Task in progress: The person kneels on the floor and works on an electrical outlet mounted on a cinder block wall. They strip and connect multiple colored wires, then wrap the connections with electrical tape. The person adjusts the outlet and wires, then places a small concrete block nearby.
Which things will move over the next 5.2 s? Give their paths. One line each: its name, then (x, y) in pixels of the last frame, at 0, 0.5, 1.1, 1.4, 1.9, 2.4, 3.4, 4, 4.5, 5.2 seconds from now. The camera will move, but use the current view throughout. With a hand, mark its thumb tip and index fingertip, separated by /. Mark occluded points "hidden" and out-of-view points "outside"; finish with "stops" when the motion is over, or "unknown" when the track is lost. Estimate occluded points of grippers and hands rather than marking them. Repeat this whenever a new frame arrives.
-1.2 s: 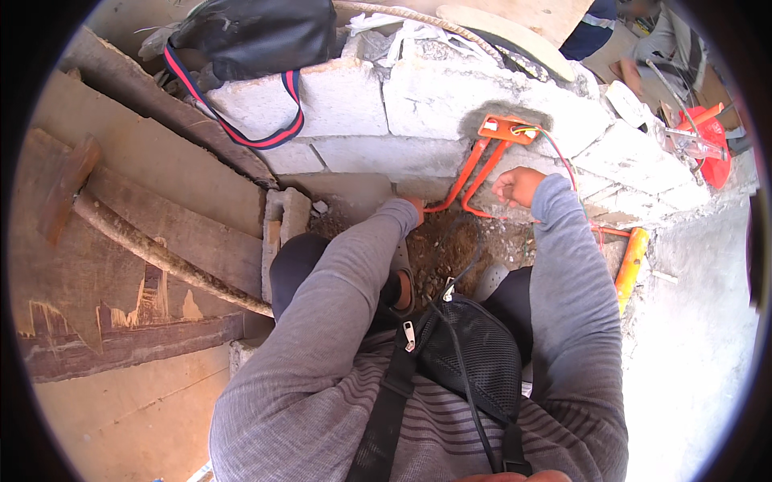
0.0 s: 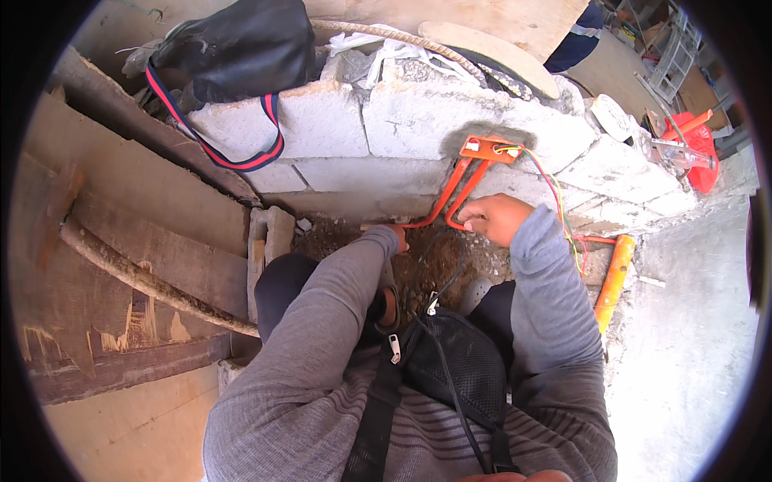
metal masonry trowel: hidden hidden hidden hidden hidden hidden (509, 369) (495, 381) (493, 384) (520, 406)
left hand: (408, 246)/(396, 238) (409, 247)/(397, 239) (408, 248)/(399, 238) (395, 251)/(389, 245) (402, 250)/(392, 245) (396, 258)/(386, 253) (375, 272)/(369, 268) (378, 280)/(372, 274) (375, 277)/(371, 273) (378, 270)/(374, 269)
right hand: (469, 226)/(466, 220) (468, 232)/(464, 223) (503, 260)/(497, 246) (514, 253)/(506, 248) (514, 258)/(507, 253) (515, 255)/(504, 250) (524, 349)/(522, 354) (497, 387)/(498, 392) (482, 398)/(483, 409) (506, 413)/(511, 418)

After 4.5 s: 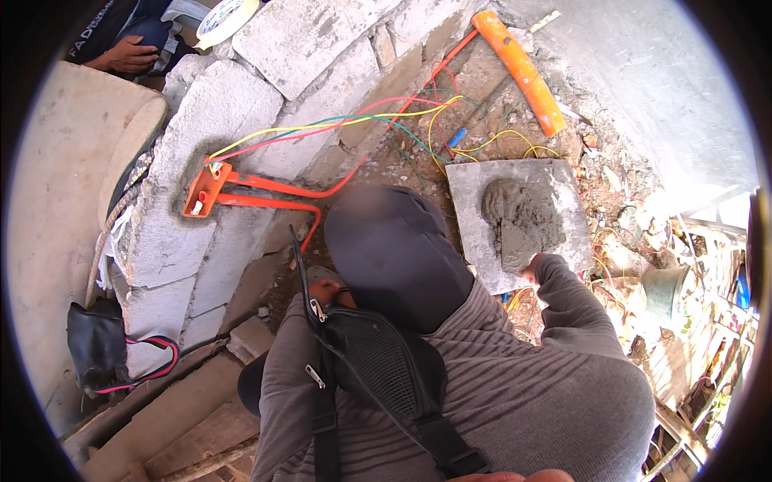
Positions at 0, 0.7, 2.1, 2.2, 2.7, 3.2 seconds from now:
metal masonry trowel: (517, 252) (557, 248) (530, 241) (531, 242) (541, 252) (564, 236)
left hand: (338, 285)/(336, 285) (335, 279)/(334, 280) (331, 278)/(330, 279) (330, 279)/(329, 282) (325, 277)/(323, 278) (326, 269)/(323, 273)
right hand: (519, 273)/(531, 279) (550, 268)/(560, 265) (525, 261)/(536, 262) (524, 262)/(535, 262) (526, 268)/(534, 265) (543, 245)/(544, 250)

